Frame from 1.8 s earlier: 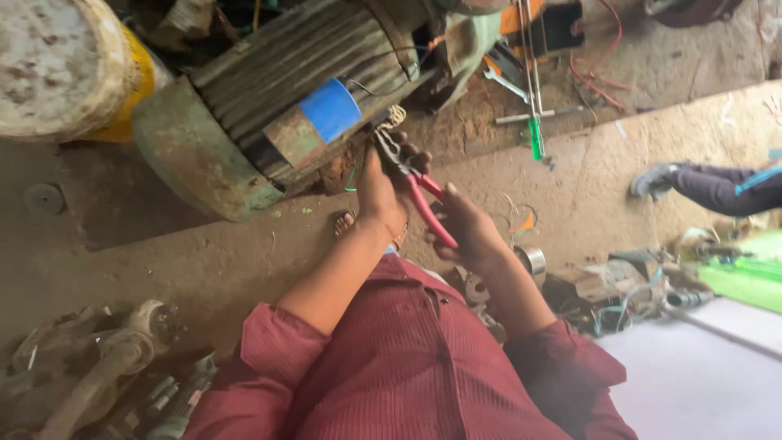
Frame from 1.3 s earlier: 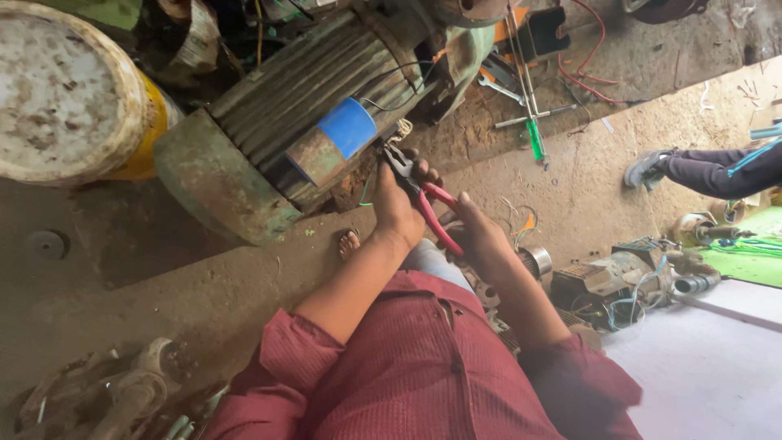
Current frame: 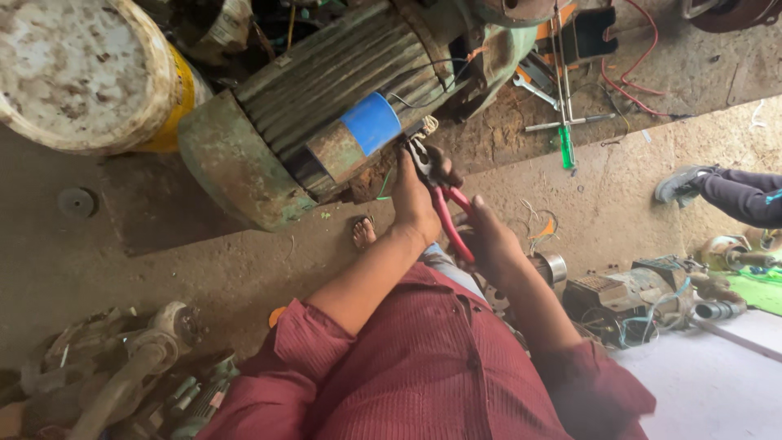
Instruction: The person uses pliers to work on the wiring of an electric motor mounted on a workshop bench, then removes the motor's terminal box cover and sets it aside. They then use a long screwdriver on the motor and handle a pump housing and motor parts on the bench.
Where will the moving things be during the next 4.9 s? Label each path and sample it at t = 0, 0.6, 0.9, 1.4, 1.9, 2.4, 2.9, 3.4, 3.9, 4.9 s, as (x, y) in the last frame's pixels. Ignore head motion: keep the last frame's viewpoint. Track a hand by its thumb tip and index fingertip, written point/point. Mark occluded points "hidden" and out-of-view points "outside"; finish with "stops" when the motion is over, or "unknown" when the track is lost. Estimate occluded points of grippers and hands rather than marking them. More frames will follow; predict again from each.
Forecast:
right hand: (475, 206)/(465, 212) (465, 228)/(480, 203) (469, 204)/(457, 211) (462, 214)/(457, 212) (471, 208)/(463, 207) (478, 201)/(450, 222) (481, 201)/(453, 217) (477, 200)/(459, 211) (472, 204)/(460, 211) (467, 204)/(461, 206)

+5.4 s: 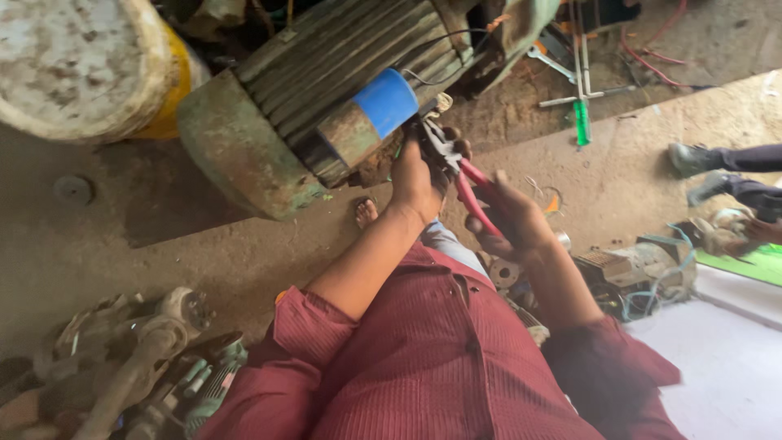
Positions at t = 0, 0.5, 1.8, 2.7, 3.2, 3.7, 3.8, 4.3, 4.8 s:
red-handled pliers: (457, 169) (447, 170) (488, 180) (527, 110) stops
left hand: (412, 128)/(434, 132) (413, 127)/(437, 133) (413, 158)/(405, 158) (432, 179)/(404, 163) (391, 54)/(357, 27) (396, 56)/(368, 39) (390, 58)/(365, 41) (374, 82)/(355, 76) (393, 85)/(374, 75)
right hand: (476, 190)/(471, 191) (467, 212)/(465, 194) (499, 213)/(503, 200) (528, 130)/(535, 111) (431, 77)/(413, 100) (437, 104)/(440, 111) (436, 107)/(438, 107) (574, 40)/(576, 31) (628, 42)/(627, 32)

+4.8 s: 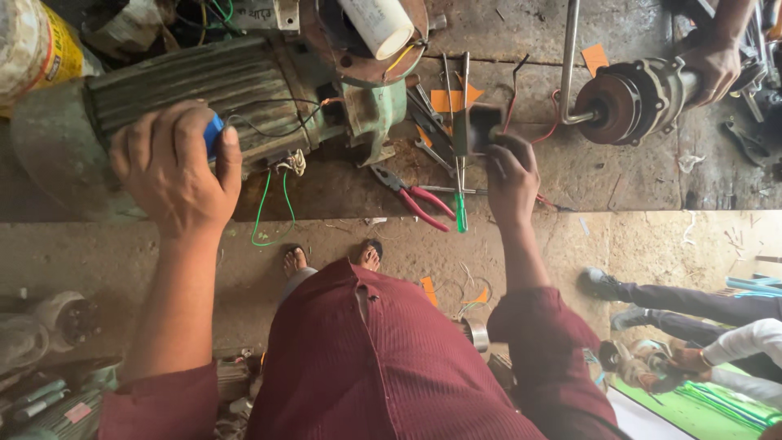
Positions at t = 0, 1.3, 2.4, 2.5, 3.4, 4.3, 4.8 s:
green terminal box cover: (479, 128) (334, 203) (298, 167) (296, 165) hidden (280, 177) (270, 185)
left hand: (219, 130)/(204, 118) (314, 238)/(296, 200) (296, 196)/(308, 192) (294, 192)/(304, 186) (327, 181)/(324, 176) (260, 192)/(274, 184) (253, 199)/(266, 193)
right hand: (491, 156)/(491, 148) (327, 239)/(358, 173) (296, 189)/(325, 152) (294, 189)/(322, 150) unknown

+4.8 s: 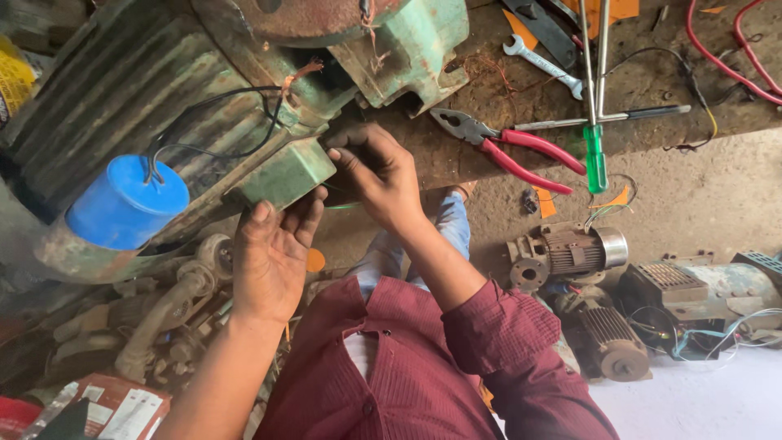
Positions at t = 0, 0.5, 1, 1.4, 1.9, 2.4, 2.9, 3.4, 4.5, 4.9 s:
green terminal box cover: (286, 175) (294, 183) (296, 188) (298, 187) (296, 178) (297, 174) stops
right hand: (335, 155)/(336, 147) (340, 158)/(340, 151) (334, 154)/(343, 146) (335, 152)/(345, 143) (340, 151)/(337, 150) (340, 137)/(333, 146) (339, 131)/(337, 147) (569, 106)/(577, 97) (337, 150)/(341, 143) (336, 146)/(347, 138)

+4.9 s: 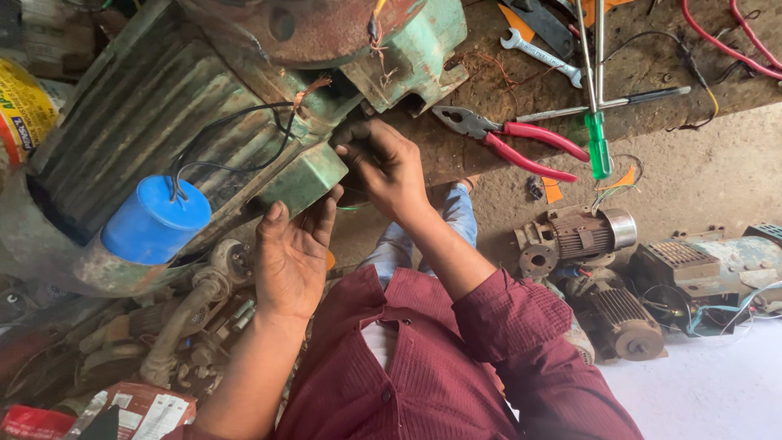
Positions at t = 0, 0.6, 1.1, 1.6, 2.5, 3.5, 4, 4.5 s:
right hand: (340, 150)/(351, 142) (345, 145)/(341, 147) (343, 142)/(341, 147) (343, 145)/(338, 147) (343, 142)/(341, 147) (345, 142)/(342, 151) stops

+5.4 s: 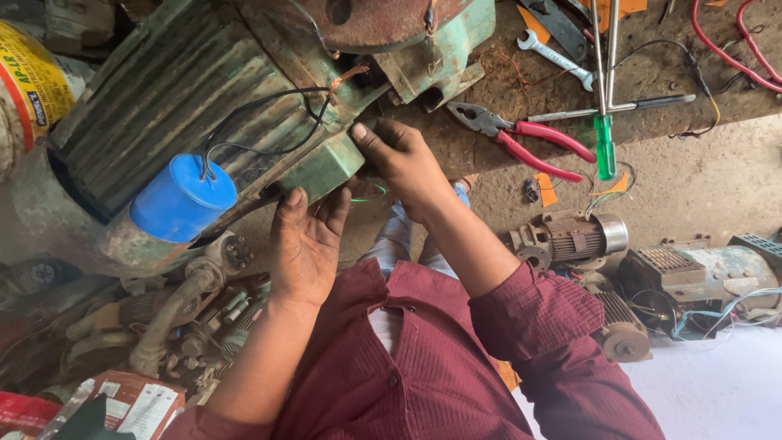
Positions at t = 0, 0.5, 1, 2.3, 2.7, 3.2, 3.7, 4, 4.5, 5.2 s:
green terminal box cover: (320, 167) (320, 167) (320, 166) (319, 167) (320, 165) (322, 165) (330, 157) (333, 159) (354, 131) (344, 142)
left hand: (294, 192)/(316, 168) (295, 190)/(319, 167) (293, 192)/(317, 169) (293, 192)/(313, 170) (293, 193)/(312, 168) (297, 190)/(315, 164) (307, 185)/(321, 160) (309, 183)/(321, 167) (20, 222)/(22, 210) (121, 275)/(99, 297)
right hand: (358, 131)/(351, 141) (359, 135)/(355, 140) (358, 133)/(353, 140) (358, 129)/(352, 139) (358, 128)/(352, 138) (359, 125)/(351, 130) (383, 124)/(374, 119) (358, 183)/(379, 143) (358, 162)/(379, 113) (344, 171)/(370, 118)

